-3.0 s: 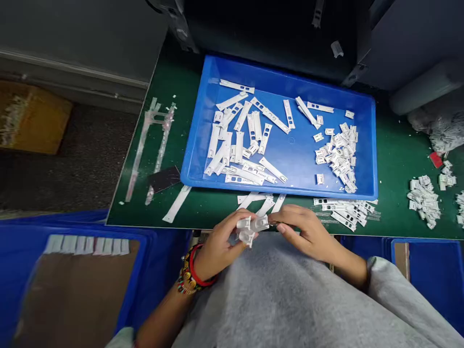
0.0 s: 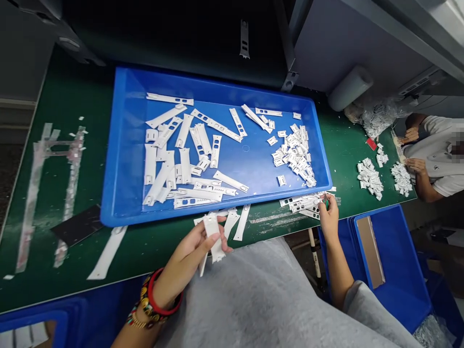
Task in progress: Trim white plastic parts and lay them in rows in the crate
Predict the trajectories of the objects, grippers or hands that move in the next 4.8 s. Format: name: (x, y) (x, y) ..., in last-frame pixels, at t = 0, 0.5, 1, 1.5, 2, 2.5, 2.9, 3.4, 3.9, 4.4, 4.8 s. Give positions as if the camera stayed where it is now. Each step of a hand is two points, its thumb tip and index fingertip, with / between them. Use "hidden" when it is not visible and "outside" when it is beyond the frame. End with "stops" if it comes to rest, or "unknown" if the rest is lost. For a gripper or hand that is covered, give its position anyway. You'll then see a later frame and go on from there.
green utility knife: (326, 202) (302, 211) (258, 229) (234, 242) (235, 242) (237, 241) (241, 219) (229, 243) stops
white plastic strip with holes: (313, 200) (304, 202) hidden hidden hidden hidden hidden hidden hidden hidden hidden
white plastic strip: (215, 237) (227, 232) (223, 240) (220, 247) (216, 245) (218, 247) (216, 250) (216, 247) (216, 243) (213, 253) (213, 254)
white plastic strip: (203, 253) (207, 237) (202, 253) (193, 265) (189, 264) (191, 264) (189, 267) (188, 265) (192, 261) (189, 261) (186, 266)
left hand: (224, 230)/(224, 224) (229, 236)/(223, 236) (218, 246)/(228, 243) (216, 262)/(225, 239) (213, 258)/(219, 235) (214, 259)/(220, 236) (212, 262)/(220, 239) (213, 260)/(219, 236) (214, 255)/(219, 240) (208, 252)/(210, 275) (205, 256)/(210, 276)
right hand: (322, 203)/(320, 198) (316, 203)/(318, 197) (257, 230)/(250, 237) (234, 250)/(223, 256) (233, 251)/(221, 254) (232, 251)/(220, 252) (237, 228)/(224, 224) (221, 254)/(223, 254) (222, 250)/(228, 254) (225, 247)/(228, 251) (222, 251)/(226, 256)

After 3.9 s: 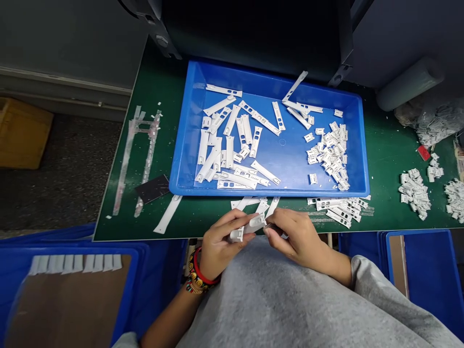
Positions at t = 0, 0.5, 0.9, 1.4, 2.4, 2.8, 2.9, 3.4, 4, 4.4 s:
green utility knife: (271, 225) (275, 224) (273, 226) (281, 215) hidden hidden hidden hidden hidden hidden
white plastic strip: (255, 223) (253, 231) (253, 233) (256, 216) hidden hidden hidden hidden hidden hidden
white plastic strip: (236, 234) (235, 233) (233, 237) (241, 219) (252, 234) (253, 227) (253, 226) (251, 227) (254, 225) (243, 244)
left hand: (255, 233)/(258, 222) (253, 229)/(249, 250) (250, 232)/(249, 251) (241, 219)/(247, 213) (253, 233)/(253, 235) (255, 232)/(257, 228) (257, 232)/(257, 226) (256, 231)/(256, 232) (258, 230)/(255, 226) (254, 229)/(258, 246)
right hand: (265, 230)/(267, 236) (267, 229)/(268, 233) (265, 232)/(265, 237) (274, 218)/(281, 227) (265, 241)/(260, 243) (264, 230)/(259, 224) (264, 226)/(260, 219) (269, 226)/(267, 236) (257, 233)/(266, 240) (262, 230)/(275, 233)

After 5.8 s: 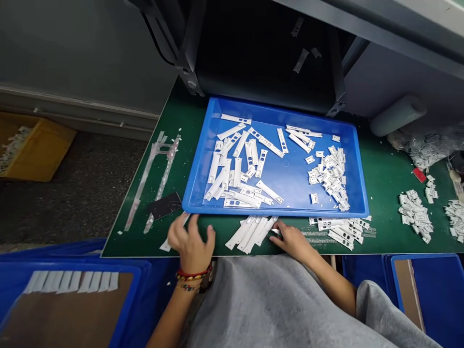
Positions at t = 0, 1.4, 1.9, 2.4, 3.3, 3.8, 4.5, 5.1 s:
green utility knife: (276, 231) (296, 224) stops
bunch of white plastic strips: (300, 139) (300, 139) (300, 139) (296, 133) (293, 132) (312, 134) (334, 161) (330, 167)
right hand: (272, 239)/(273, 231) (282, 227)/(274, 219) (286, 227)/(278, 213) unknown

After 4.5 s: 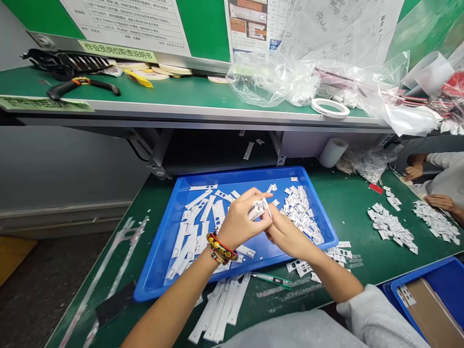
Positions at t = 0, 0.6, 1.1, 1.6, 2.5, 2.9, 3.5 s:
bunch of white plastic strips: (261, 209) (259, 214) (255, 222) (261, 221) (266, 237) (350, 241) (343, 253)
plain white plastic strip: hidden hidden hidden (240, 218) (249, 228) (242, 240) (246, 246)
left hand: (261, 212)/(275, 198) (261, 216)/(270, 210) (249, 205)/(253, 206) (254, 214)/(252, 206) (257, 231)/(261, 223) (254, 225)/(253, 222) (241, 234)/(251, 223)
right hand: (262, 220)/(264, 220) (264, 239)/(262, 228) (250, 237)/(256, 229) (258, 228)/(263, 237) (261, 243)/(261, 251) (341, 242)/(340, 235) (340, 249)/(343, 244)

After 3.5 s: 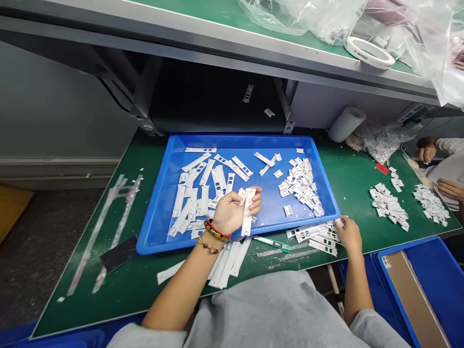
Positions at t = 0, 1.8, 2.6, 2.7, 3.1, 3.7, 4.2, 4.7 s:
plain white plastic strip: (248, 212) (250, 161) (250, 187) (244, 187) (237, 177) (246, 193) (257, 194) (250, 195)
long white plastic strip: hidden (249, 159) (269, 177) (268, 176) (268, 185) (264, 185) (276, 190) (264, 182)
bunch of white plastic strips: hidden (311, 191) (295, 179) (297, 180) (294, 188) (289, 190) (288, 188) (293, 197)
left hand: (243, 200)/(254, 190) (255, 158)/(254, 156) (257, 181)/(260, 184) (252, 179)/(256, 184) (255, 179)/(252, 180) (256, 187)/(250, 192) (264, 192)/(261, 196) (256, 193)/(256, 191)
right hand: (335, 222)/(338, 218) (305, 193)/(300, 207) (285, 178)/(282, 177) (287, 179)/(285, 178) (282, 189)/(281, 184) (279, 192)/(274, 185) (273, 193)/(273, 187) (298, 190)/(282, 187)

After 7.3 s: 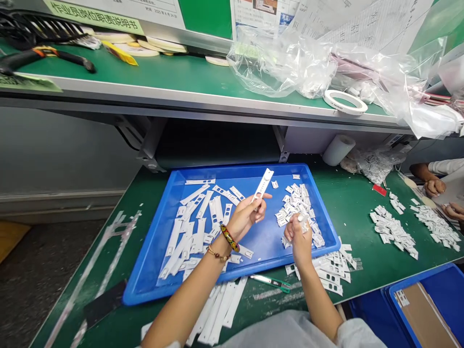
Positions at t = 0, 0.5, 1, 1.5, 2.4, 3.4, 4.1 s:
bunch of white plastic strips: (302, 222) (282, 219) (284, 254) (289, 253) (350, 249) (334, 240) (280, 242)
white plastic strip with holes: (262, 186) (268, 236) (264, 245) (268, 246) hidden hidden hidden
white plastic strip with holes: (238, 194) (238, 194) (238, 194) (238, 194) (238, 194) (244, 187) (262, 223)
left hand: (265, 197)/(270, 199) (271, 240)/(277, 251) (259, 230)/(261, 218) (256, 234)/(269, 224) (233, 226)/(235, 219) (248, 192)/(247, 187) (262, 218)/(264, 203)
right hand: (295, 217)/(293, 224) (272, 222)/(270, 224) (271, 259)/(268, 261) (274, 257)/(270, 264) (349, 255)/(345, 258) (325, 238)/(320, 243) (270, 245)/(272, 251)

